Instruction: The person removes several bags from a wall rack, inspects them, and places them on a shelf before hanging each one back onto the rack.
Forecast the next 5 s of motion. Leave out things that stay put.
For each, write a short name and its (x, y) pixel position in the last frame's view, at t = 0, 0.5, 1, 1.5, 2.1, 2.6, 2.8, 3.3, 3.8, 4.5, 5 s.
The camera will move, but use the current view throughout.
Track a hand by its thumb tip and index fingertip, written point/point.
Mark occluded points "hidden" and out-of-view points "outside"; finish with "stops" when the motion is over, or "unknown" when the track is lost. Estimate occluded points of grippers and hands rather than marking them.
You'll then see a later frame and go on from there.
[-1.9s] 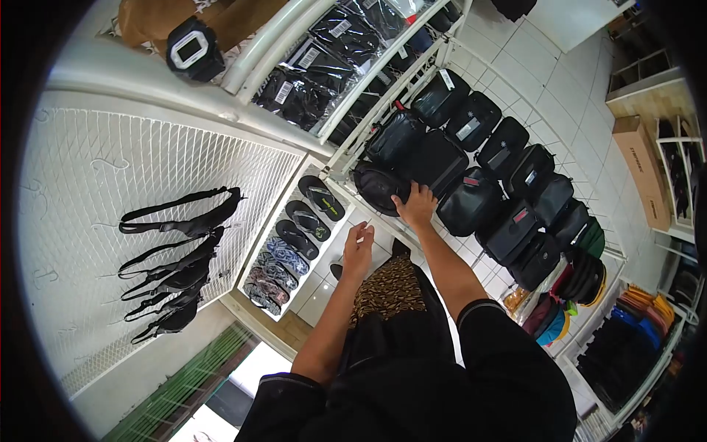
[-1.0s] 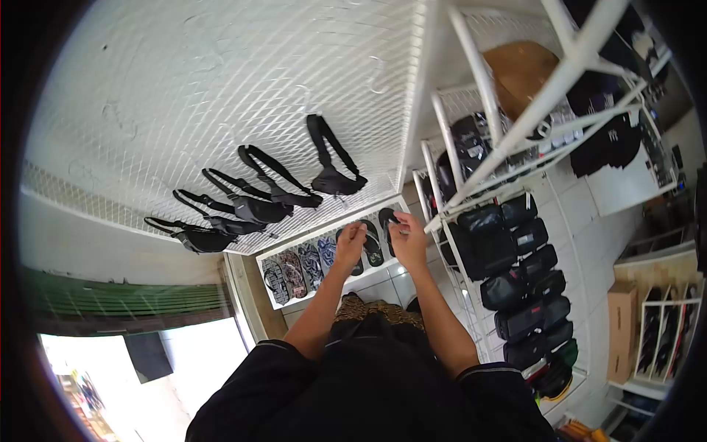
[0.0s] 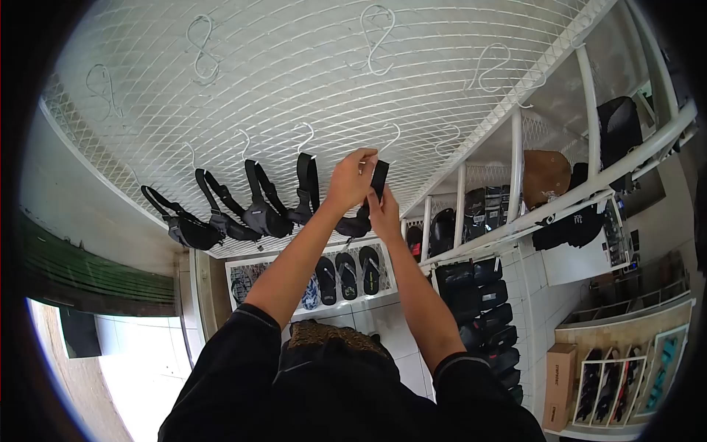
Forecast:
black waist bag with white tag: (357, 222) (371, 236) (414, 239) (463, 278) (483, 323) (477, 345) (457, 348) (441, 334) (456, 331) hidden hidden
left hand: (374, 158)/(373, 153) (378, 154)/(377, 154) (407, 237)/(405, 204) (456, 297)/(465, 278) (506, 314)/(506, 307) (475, 317)/(471, 313) (467, 326)/(461, 322) (455, 332)/(451, 328) (444, 328)/(439, 324) (334, 266)/(332, 258) (287, 202)/(285, 191)
right hand: (370, 188)/(367, 191) (394, 197)/(385, 202) (460, 209)/(449, 207) (505, 255)/(503, 245) (497, 334)/(499, 326) (483, 352)/(489, 347) (467, 352)/(472, 347) (445, 343)/(455, 338) (455, 338)/(474, 334) (374, 268)/(382, 254) (298, 176)/(318, 151)

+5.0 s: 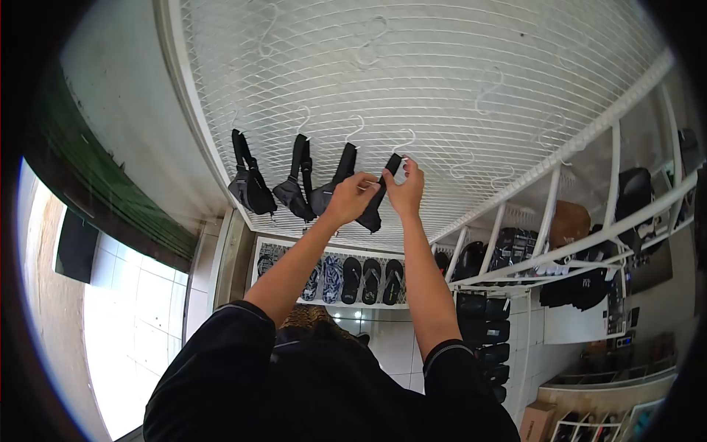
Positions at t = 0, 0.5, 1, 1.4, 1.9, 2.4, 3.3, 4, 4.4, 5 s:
plain black waist bag: (371, 212) (371, 211) (361, 246) (388, 220) (394, 260) (401, 281) (482, 336) (472, 361) (478, 358) hidden
left hand: (375, 187)/(374, 179) (382, 160)/(380, 156) (397, 155)/(397, 154) (392, 160)/(390, 157) (389, 274)/(399, 237) (417, 270)/(416, 263) (492, 314)/(487, 313) (471, 354)/(468, 351) (453, 338)/(451, 334) (398, 280)/(392, 276)
right hand: (384, 171)/(405, 156) (389, 174)/(393, 173) (375, 219)/(374, 219) (412, 203)/(409, 201) (420, 212)/(424, 207) (454, 250)/(447, 252) (494, 357)/(490, 353) (480, 373)/(472, 377) (462, 364)/(475, 371) (409, 287)/(417, 277)

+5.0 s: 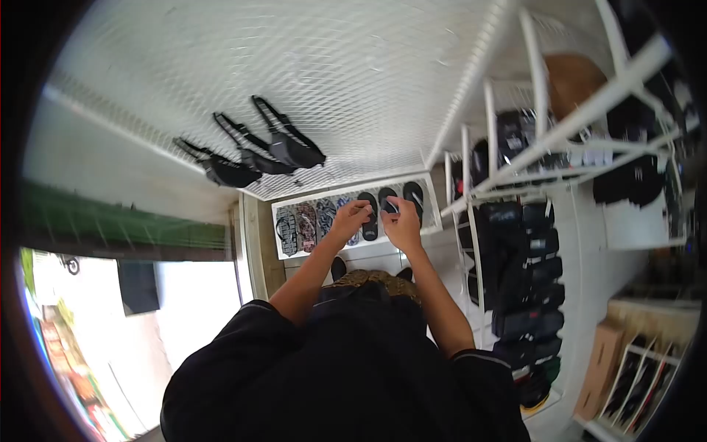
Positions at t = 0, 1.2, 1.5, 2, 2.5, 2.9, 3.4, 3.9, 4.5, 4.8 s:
dark grey sling bag with logo: (295, 149) (295, 159) (303, 179) (289, 152) (299, 171) (335, 186) (402, 207) (514, 256) (510, 232) (509, 227)
left hand: (369, 207)/(368, 203) (237, 148)/(242, 143) (243, 99)/(250, 93) (254, 100)/(259, 99) (272, 197)/(280, 165) (296, 199)/(308, 183) (397, 183)/(406, 184) (495, 241)/(491, 239) (444, 229)/(439, 229) (419, 228)/(413, 231)
right hand: (383, 212)/(390, 198) (254, 131)/(260, 134) (264, 142)/(271, 145) (258, 122)/(264, 121) (255, 101)/(257, 104) (350, 133)/(350, 122) (415, 218)/(425, 212) (507, 266)/(517, 278) (500, 237)/(509, 246) (485, 237)/(495, 237)

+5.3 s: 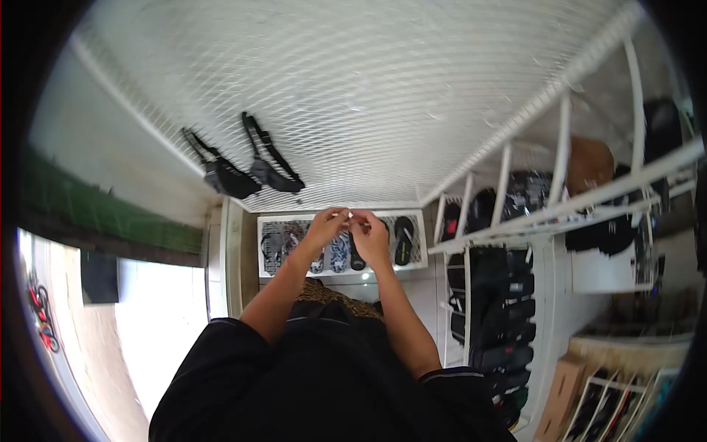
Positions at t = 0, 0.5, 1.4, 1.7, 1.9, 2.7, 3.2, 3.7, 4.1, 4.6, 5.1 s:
black waist bag with white lettering: (274, 175) (278, 174) (282, 210) (277, 205) (271, 191) (352, 199) (487, 259) (526, 303) (505, 290) (514, 290) hidden
left hand: (347, 211)/(349, 211) (234, 151)/(239, 147) (242, 113)/(246, 110) (241, 108)/(248, 104) (237, 108)/(242, 103) (333, 205)/(336, 197) (483, 241)/(482, 237) (498, 311)/(496, 302) (475, 308)/(472, 299) (420, 272)/(415, 266) (261, 224)/(264, 221)
right hand: (353, 221)/(354, 214) (247, 141)/(260, 122) (259, 176)/(268, 177) (262, 172)/(268, 173) (260, 159)/(266, 158) (402, 150)/(429, 125) (473, 285)/(483, 268) (523, 301)/(519, 307) (487, 298)/(497, 301) (434, 277)/(439, 270) (263, 215)/(264, 208)

